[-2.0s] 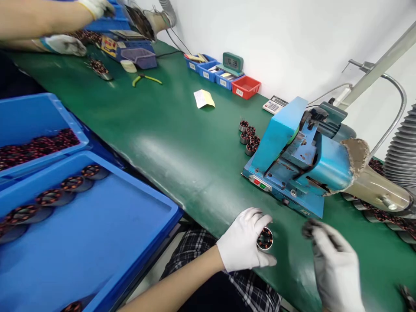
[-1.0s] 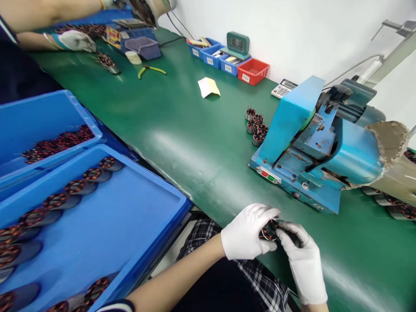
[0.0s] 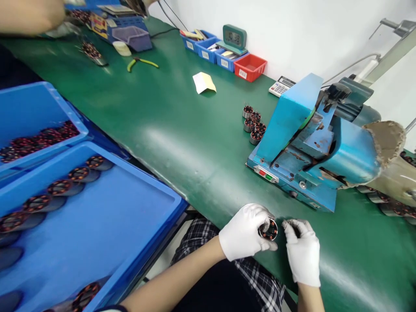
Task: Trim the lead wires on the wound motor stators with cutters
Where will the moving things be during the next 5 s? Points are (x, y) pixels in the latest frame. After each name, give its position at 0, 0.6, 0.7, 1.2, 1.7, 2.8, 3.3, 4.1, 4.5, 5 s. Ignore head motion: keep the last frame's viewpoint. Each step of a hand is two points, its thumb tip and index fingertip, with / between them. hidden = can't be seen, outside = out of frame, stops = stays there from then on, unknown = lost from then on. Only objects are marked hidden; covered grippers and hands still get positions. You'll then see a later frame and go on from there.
copper-wound motor stator: (268, 230) (267, 230) (268, 229) (267, 229) (269, 230) (264, 228) (271, 229) (274, 236) stops
left hand: (276, 251)/(268, 231) (275, 250)/(269, 230) (275, 253)/(269, 231) (275, 248)/(273, 223) (268, 243)/(266, 238) (274, 246)/(278, 213) (272, 239)/(282, 223) (271, 238)/(275, 236) stops
right hand: (288, 224)/(287, 227) (270, 261)/(271, 265) (277, 254)/(278, 255) (283, 227)/(279, 231) (275, 246)/(271, 246) (301, 242)/(296, 235) (277, 235)/(270, 228) (281, 236)/(278, 235) (298, 238)/(297, 235) (283, 244)/(278, 238)

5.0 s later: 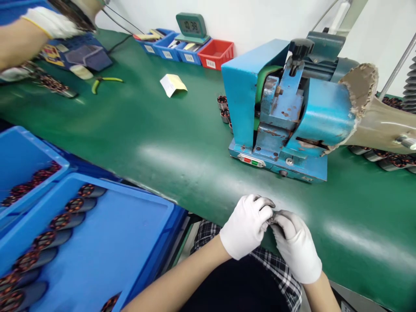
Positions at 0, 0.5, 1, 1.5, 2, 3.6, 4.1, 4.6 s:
copper-wound motor stator: (268, 218) (260, 213) (269, 222) (274, 239) (278, 234) (256, 211) (269, 217) (273, 226)
yellow-handled cutters: outside outside outside outside outside hidden hidden (294, 242)
left hand: (266, 219)/(272, 218) (263, 232)/(268, 198) (282, 238)/(278, 208) (276, 253)/(289, 231) (279, 245)/(292, 219) (271, 229)/(272, 207) (265, 220)/(271, 220) (269, 230)/(274, 230)
right hand: (278, 223)/(273, 218) (274, 214)/(269, 212) (290, 224)/(283, 225) (286, 226)/(289, 238) (292, 229)/(291, 233) unknown

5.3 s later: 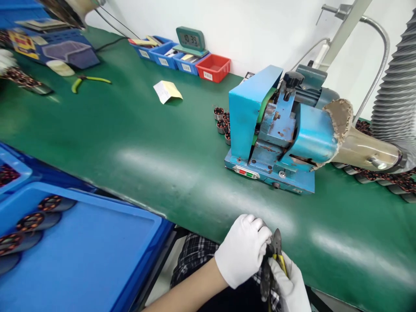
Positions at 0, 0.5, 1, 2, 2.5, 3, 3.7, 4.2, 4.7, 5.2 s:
copper-wound motor stator: (266, 243) (225, 215) (304, 226) hidden hidden hidden hidden hidden hidden hidden
copper-wound motor stator: hidden hidden hidden hidden hidden hidden hidden (218, 126) (214, 134) (242, 219)
yellow-handled cutters: (276, 256) (302, 222) (414, 242) (403, 234) stops
left hand: (262, 244)/(266, 244) (232, 220)/(234, 208) (300, 244)/(310, 230) unknown
right hand: (269, 257)/(267, 250) (317, 215)/(309, 204) outside (343, 178)/(352, 176) (315, 201)/(312, 194) unknown

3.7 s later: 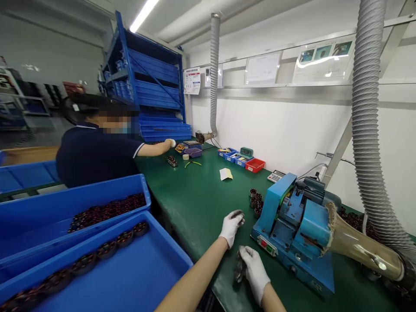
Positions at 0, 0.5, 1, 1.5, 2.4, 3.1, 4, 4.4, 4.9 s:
copper-wound motor stator: hidden (250, 202) (246, 207) (258, 293) outside (274, 310) outside stops
left hand: (241, 211)/(242, 210) (252, 202)/(249, 197) (249, 209)/(246, 204) (258, 309)/(259, 275) outside/(285, 289) outside/(286, 290) outside/(286, 300) outside/(284, 307) outside/(283, 309)
right hand: (240, 244)/(239, 258) (254, 242)/(248, 250) (252, 243)/(247, 250) (261, 292)/(266, 273) (288, 298)/(291, 293) outside outside outside outside

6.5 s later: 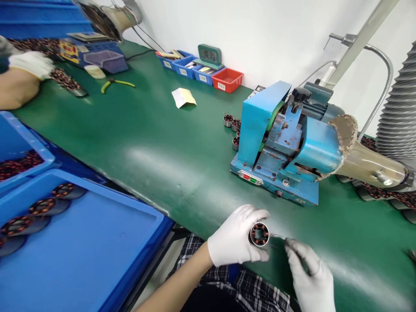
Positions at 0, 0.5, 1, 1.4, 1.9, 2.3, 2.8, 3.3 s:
copper-wound motor stator: (259, 235) (268, 248) (271, 243) (271, 246) (269, 245) (270, 241) (270, 242) (272, 258)
left hand: (268, 260)/(267, 221) (278, 263)/(286, 221) (266, 247)/(271, 246) (266, 247)/(270, 246) (267, 245)/(271, 246) (267, 252)/(274, 239) (278, 261)/(279, 233) (278, 282)/(290, 274)
right hand: (289, 247)/(285, 242) (273, 248)/(264, 235) (276, 241)/(277, 256) (276, 245)/(274, 244) (287, 253)/(288, 244) (278, 245)/(272, 244) (292, 245)/(282, 247) (291, 249)/(286, 259)

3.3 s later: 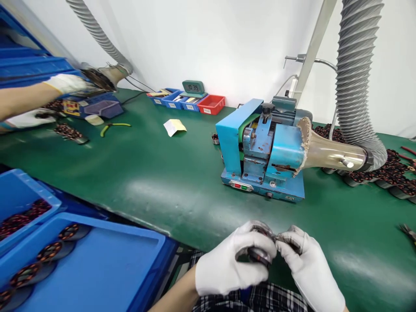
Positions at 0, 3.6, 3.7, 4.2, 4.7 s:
copper-wound motor stator: (260, 248) (268, 239) (268, 239) (269, 238) (265, 241)
yellow-handled cutters: (410, 234) (290, 266) (291, 266) (292, 248) (412, 229)
left hand: (267, 268)/(276, 258) (267, 238)/(269, 240) (267, 239)/(270, 240) (267, 237)/(270, 240) (267, 237)/(269, 245)
right hand: (276, 238)/(275, 249) (279, 262)/(282, 260) (279, 263)/(283, 261) (283, 243)/(277, 239) (394, 209)/(400, 208)

